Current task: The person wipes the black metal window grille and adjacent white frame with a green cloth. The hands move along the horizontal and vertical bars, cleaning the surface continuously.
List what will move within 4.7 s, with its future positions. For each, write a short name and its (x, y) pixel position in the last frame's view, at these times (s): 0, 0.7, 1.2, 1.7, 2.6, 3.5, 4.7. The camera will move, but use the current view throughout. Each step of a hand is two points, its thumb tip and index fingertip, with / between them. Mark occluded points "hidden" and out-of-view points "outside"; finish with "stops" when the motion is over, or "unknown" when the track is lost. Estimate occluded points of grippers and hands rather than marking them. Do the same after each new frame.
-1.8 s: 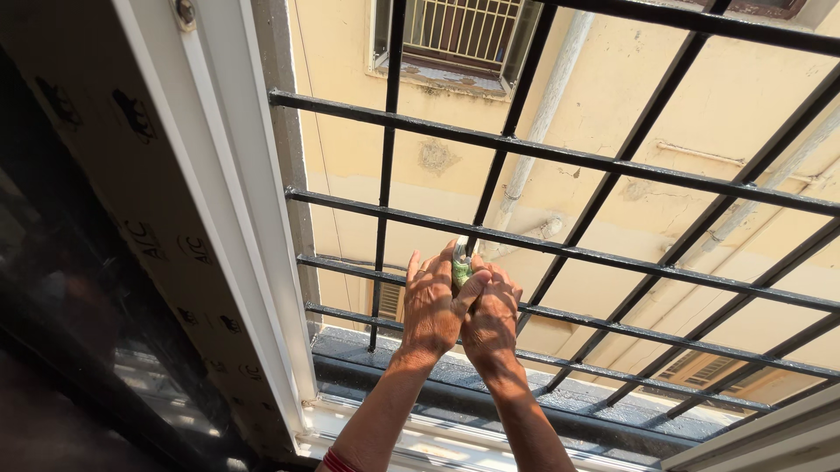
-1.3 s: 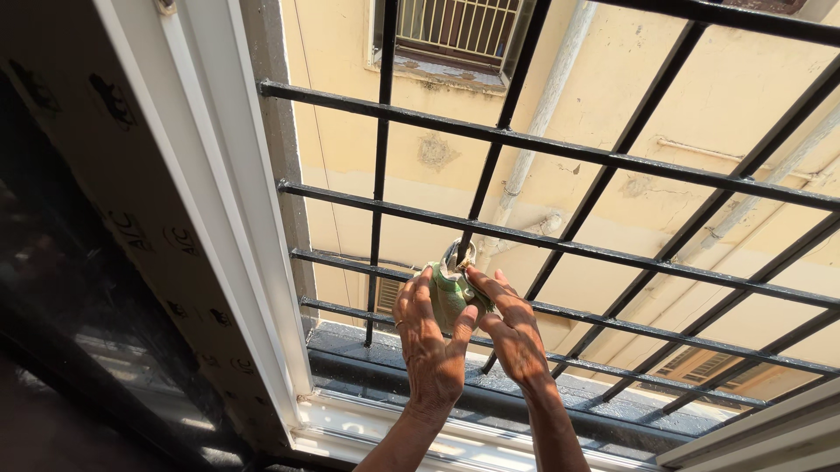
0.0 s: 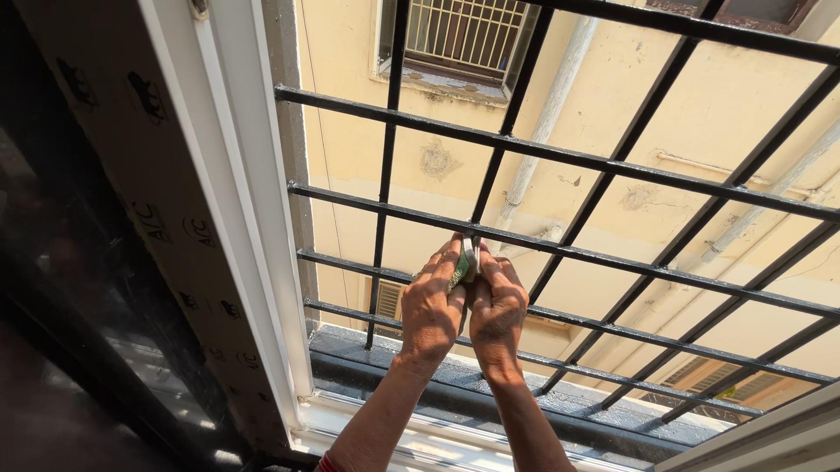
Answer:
green striped cloth: (465, 265) (459, 279) (466, 269) (431, 273) (370, 240) (369, 245) (366, 289)
left hand: (459, 282)/(454, 240) (448, 308)/(451, 267) (464, 287)/(457, 250) (416, 311)/(428, 278) (380, 271)/(372, 246) (366, 271)/(354, 221) (374, 314)/(356, 289)
right hand: (479, 273)/(474, 249) (463, 292)/(464, 275) (467, 281)/(469, 253) (458, 305)/(476, 262) (389, 256)/(398, 233) (386, 257)/(370, 223) (371, 309)/(356, 286)

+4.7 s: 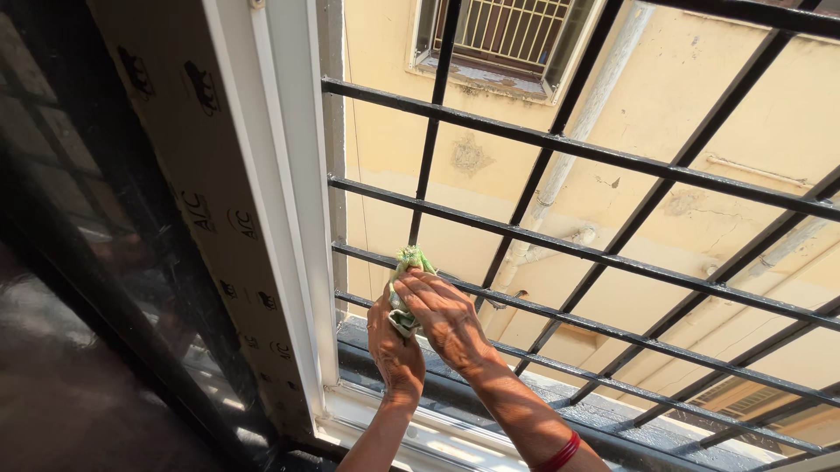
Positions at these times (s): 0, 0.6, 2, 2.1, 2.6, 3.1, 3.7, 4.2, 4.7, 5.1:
green striped cloth: (408, 286) (529, 317) (620, 295) (618, 298) (608, 311) (705, 329) (685, 345) (825, 351) (792, 386) (787, 369)
left hand: (414, 311)/(398, 286) (515, 324)/(528, 298) (612, 292)/(625, 278) (612, 296)/(622, 276) (606, 330)/(621, 316) (704, 340)/(721, 329) (680, 361)/(707, 348) (792, 364)/(837, 347) (783, 405)/(811, 391) (774, 419)/(802, 392)
right hand: (414, 306)/(401, 283) (561, 323)/(548, 300) (633, 310)/(641, 286) (621, 306)/(630, 286) (612, 358)/(629, 333) (717, 365)/(729, 368) (692, 383)/(712, 363) (831, 375)/outside (785, 392)/(818, 399) (772, 380)/(823, 377)

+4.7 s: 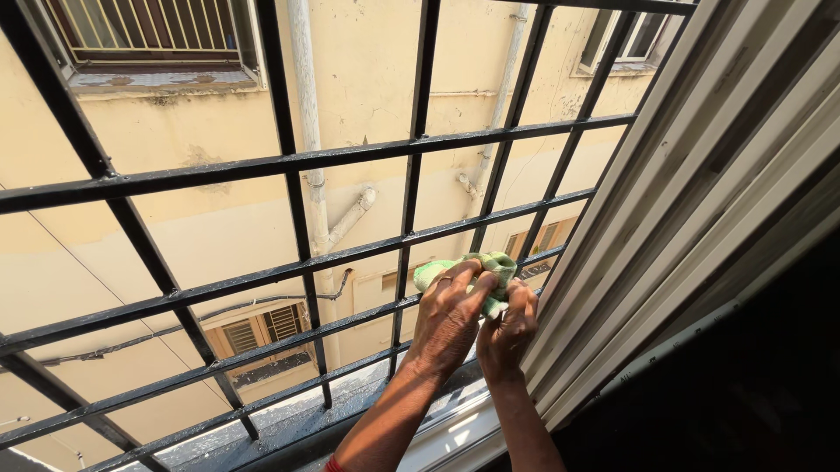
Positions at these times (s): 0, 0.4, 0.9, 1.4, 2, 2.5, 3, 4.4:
green striped cloth: (483, 278) (480, 264) (473, 282) (446, 303) (462, 308) (439, 313) (433, 325) (398, 340)
left hand: (483, 297)/(491, 278) (490, 305)/(493, 277) (466, 322)/(474, 311) (457, 350)/(467, 333) (451, 321)/(457, 286) (446, 353)/(445, 314) (430, 382)/(439, 337) (381, 370)/(386, 342)
right hand: (482, 285)/(502, 276) (472, 279)/(501, 256) (473, 314)/(478, 290) (456, 342)/(462, 316) (473, 316)/(477, 285) (440, 341)/(463, 312) (434, 368)/(445, 329) (405, 370)/(408, 336)

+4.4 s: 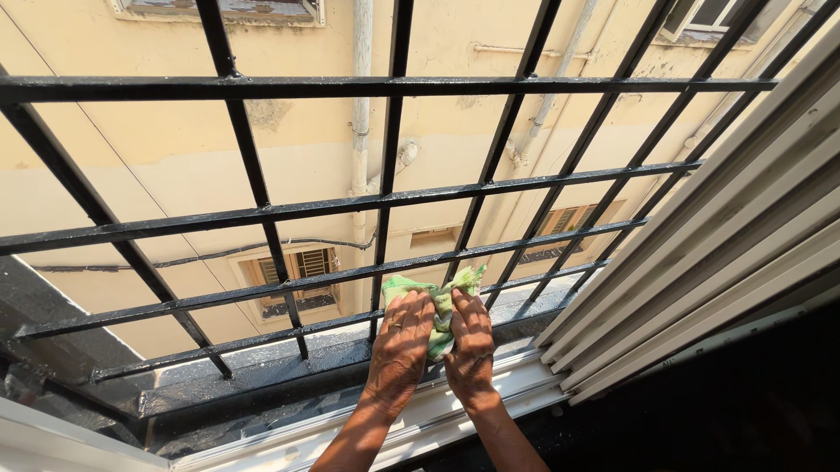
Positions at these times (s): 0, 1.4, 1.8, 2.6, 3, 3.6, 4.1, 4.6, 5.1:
green striped cloth: (441, 302) (386, 319) (376, 317) (378, 292) (383, 318) (294, 321) (297, 314) (302, 325) (167, 330)
left hand: (420, 329)/(430, 302) (375, 359)/(373, 308) (380, 340)/(348, 292) (378, 313)/(358, 281) (375, 352)/(363, 318) (271, 332)/(250, 309) (305, 328)/(284, 302) (292, 374)/(279, 336) (166, 351)/(135, 331)
right hand: (444, 332)/(452, 299) (396, 349)/(396, 295) (390, 303)/(386, 297) (390, 296)/(390, 290) (391, 326)/(390, 305) (321, 305)/(317, 302) (310, 324)/(303, 310) (300, 352)/(294, 328) (199, 333)/(190, 321)

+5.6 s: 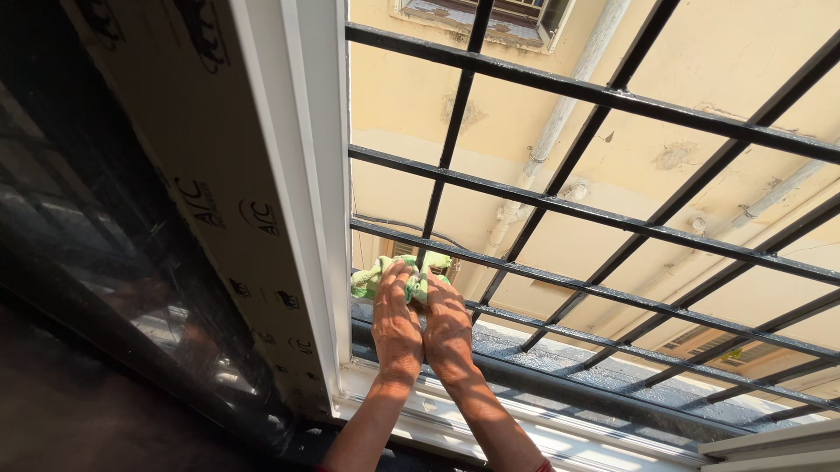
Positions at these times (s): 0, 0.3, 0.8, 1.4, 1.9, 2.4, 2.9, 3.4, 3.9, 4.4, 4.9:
green striped cloth: (412, 278) (402, 285) (376, 271) (456, 285) (493, 301) (543, 313) (579, 297) (568, 310) (543, 326) (508, 291) (511, 308)
left hand: (414, 300)/(407, 270) (395, 315)/(382, 291) (375, 310)/(352, 296) (442, 330)/(433, 305) (474, 339)/(471, 313) (521, 345)/(525, 317) (579, 311)/(556, 274) (564, 321)/(568, 300) (538, 348)/(534, 319) (490, 298)/(493, 264) (496, 338)/(492, 283)
right hand: (420, 302)/(425, 275) (408, 315)/(400, 285) (367, 317)/(356, 285) (449, 334)/(442, 294) (490, 338)/(484, 307) (545, 348)/(541, 318) (577, 318)/(591, 291) (567, 329)/(576, 310) (538, 348)/(550, 326) (495, 300)/(509, 278) (520, 331)/(513, 305)

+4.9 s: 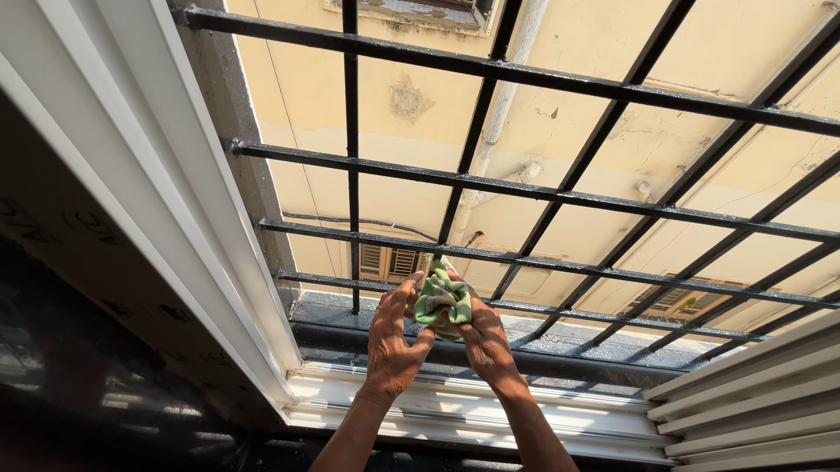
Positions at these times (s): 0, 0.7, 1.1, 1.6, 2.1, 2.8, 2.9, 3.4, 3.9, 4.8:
green striped cloth: (441, 300) (453, 329) (443, 337) (455, 338) (448, 359) (421, 327) (423, 332) (421, 286) (427, 267) (423, 282)
left hand: (429, 332)/(418, 277) (437, 339)/(420, 315) (393, 281)/(411, 285) (440, 329)/(413, 273) (456, 343)/(449, 314) (390, 291)/(398, 284) (389, 291)/(399, 285) (398, 260)/(382, 249) (434, 270)/(415, 252) (429, 281)/(411, 262)
right hand: (451, 322)/(444, 296) (489, 321)/(467, 302) (494, 310)/(485, 315) (484, 304)/(472, 307) (446, 319)/(444, 312) (455, 337)/(459, 282) (448, 337)/(445, 290) (448, 270)/(452, 251) (434, 288)/(445, 247) (405, 312)/(435, 261)

